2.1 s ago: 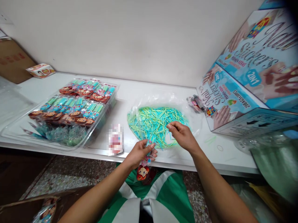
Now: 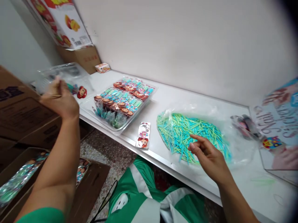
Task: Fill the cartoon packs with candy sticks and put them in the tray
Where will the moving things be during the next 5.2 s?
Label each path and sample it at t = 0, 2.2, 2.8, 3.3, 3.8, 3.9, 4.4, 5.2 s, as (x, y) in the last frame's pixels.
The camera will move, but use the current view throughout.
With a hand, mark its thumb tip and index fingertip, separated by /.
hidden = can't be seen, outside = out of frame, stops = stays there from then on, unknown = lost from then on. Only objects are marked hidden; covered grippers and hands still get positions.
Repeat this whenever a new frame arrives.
cartoon candy pack: (143, 135) hidden (170, 149) (174, 160) (172, 157) (171, 154) stops
right hand: (193, 146)/(191, 137) (188, 152)/(183, 147) (174, 150)/(173, 153) (213, 161)/(209, 159) (212, 159)/(208, 154) (213, 160)/(209, 154) (212, 146)/(213, 145) (214, 140)/(215, 143)

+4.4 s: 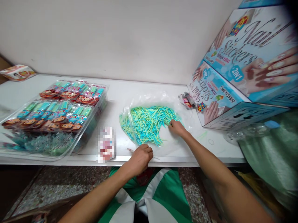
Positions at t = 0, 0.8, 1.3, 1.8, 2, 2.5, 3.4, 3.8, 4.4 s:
cartoon candy pack: (135, 152) (134, 153) (134, 153) (134, 152) (134, 153) (134, 153) (149, 135) (147, 145) (145, 143)
bunch of green and blue candy sticks: hidden hidden (174, 120) (178, 115) (173, 120) (172, 123) (159, 130) (172, 128) (164, 125)
left hand: (151, 158)/(150, 162) (150, 158)/(148, 162) (150, 159)/(148, 162) (149, 159)/(149, 163) (150, 159)/(149, 163) (150, 160)/(149, 163) (152, 135)/(152, 136) (151, 139)/(149, 140) (150, 136)/(151, 136)
right hand: (170, 126)/(171, 124) (170, 121)/(172, 122) (172, 119)/(172, 122) (174, 117)/(173, 120) (171, 119)/(170, 121) (171, 122)/(169, 121) (161, 132)/(159, 131) (169, 129)/(170, 130) (164, 125)/(164, 128)

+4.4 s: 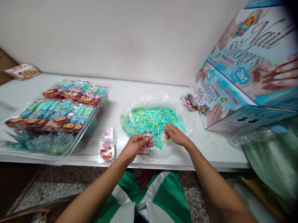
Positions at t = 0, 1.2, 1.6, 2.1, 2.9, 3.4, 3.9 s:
cartoon candy pack: (146, 145) (145, 148) (146, 148) (145, 148) (142, 148) (148, 148) (150, 156)
bunch of green and blue candy sticks: (166, 127) (163, 130) (155, 139) (155, 144) (154, 145) (154, 146) hidden
left hand: (151, 138)/(153, 139) (152, 141)/(152, 143) (151, 144)/(151, 146) (151, 148)/(152, 147) (150, 146)/(151, 145) (150, 148)/(151, 147) (155, 157)/(156, 161)
right hand: (166, 127)/(166, 130) (162, 132)/(161, 133) (156, 145)/(156, 145) (158, 148)/(157, 148) (158, 150)/(162, 151) (160, 151)/(158, 147) (154, 159)/(142, 141)

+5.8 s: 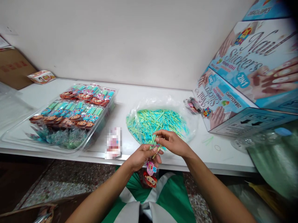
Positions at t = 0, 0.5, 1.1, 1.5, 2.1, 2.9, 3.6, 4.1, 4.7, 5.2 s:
cartoon candy pack: (150, 169) (150, 169) (150, 170) (146, 164) (147, 164) (146, 148) (132, 150) (74, 142) (27, 136) (27, 131)
bunch of green and blue candy sticks: (154, 142) (155, 149) (155, 149) (149, 148) (150, 148) hidden hidden hidden hidden hidden
left hand: (158, 148)/(162, 154) (158, 148)/(163, 153) (158, 149)/(162, 154) (152, 147)/(154, 150) (156, 150)/(156, 152) (151, 148)/(152, 142) (128, 150)/(134, 148) unknown
right hand: (157, 139)/(154, 137) (160, 139)/(158, 141) (160, 139)/(160, 141) (164, 143)/(165, 143) (168, 131)/(168, 135) (156, 143)/(154, 127) (151, 147)/(146, 132) (152, 141)/(151, 132) (150, 142)/(147, 136) (149, 142)/(147, 137)

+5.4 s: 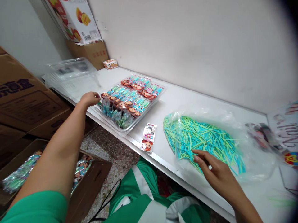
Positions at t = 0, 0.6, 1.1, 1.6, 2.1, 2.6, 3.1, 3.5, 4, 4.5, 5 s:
cartoon candy pack: (100, 102) (99, 105) (91, 101) (84, 99) (86, 96) (101, 101) hidden hidden hidden hidden hidden
left hand: (101, 100)/(99, 100) (97, 103)/(96, 103) (85, 96)/(88, 101) (75, 95)/(79, 99) (80, 92)/(83, 97) (99, 101)/(102, 105) (107, 100)/(109, 107) (110, 105)/(111, 107) (109, 97)/(108, 105) (114, 106)/(117, 106) (117, 104)/(120, 105)
right hand: (196, 160)/(192, 152) (169, 141)/(162, 136) (106, 101)/(94, 101) (101, 108)/(103, 109) (104, 106)/(103, 107) (107, 109)/(105, 107) (118, 102)/(118, 104) (133, 109)/(134, 112) (151, 122)/(149, 122) (151, 127)/(149, 128) (143, 119)/(141, 122)

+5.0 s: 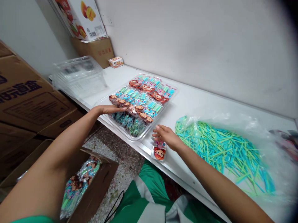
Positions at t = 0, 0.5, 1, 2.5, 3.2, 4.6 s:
cartoon candy pack: (160, 148) (160, 148) (160, 148) (161, 142) (160, 143) (163, 146)
left hand: (128, 109)/(130, 108) (128, 113)/(132, 112) (129, 109)/(133, 107) (142, 157)/(148, 156) (160, 149)/(154, 152) (169, 140)/(164, 144)
right hand: (157, 127)/(154, 129) (150, 123)/(147, 124) (152, 123)/(150, 125) (160, 160)/(157, 150) (166, 149)/(169, 147) (161, 167)/(168, 150)

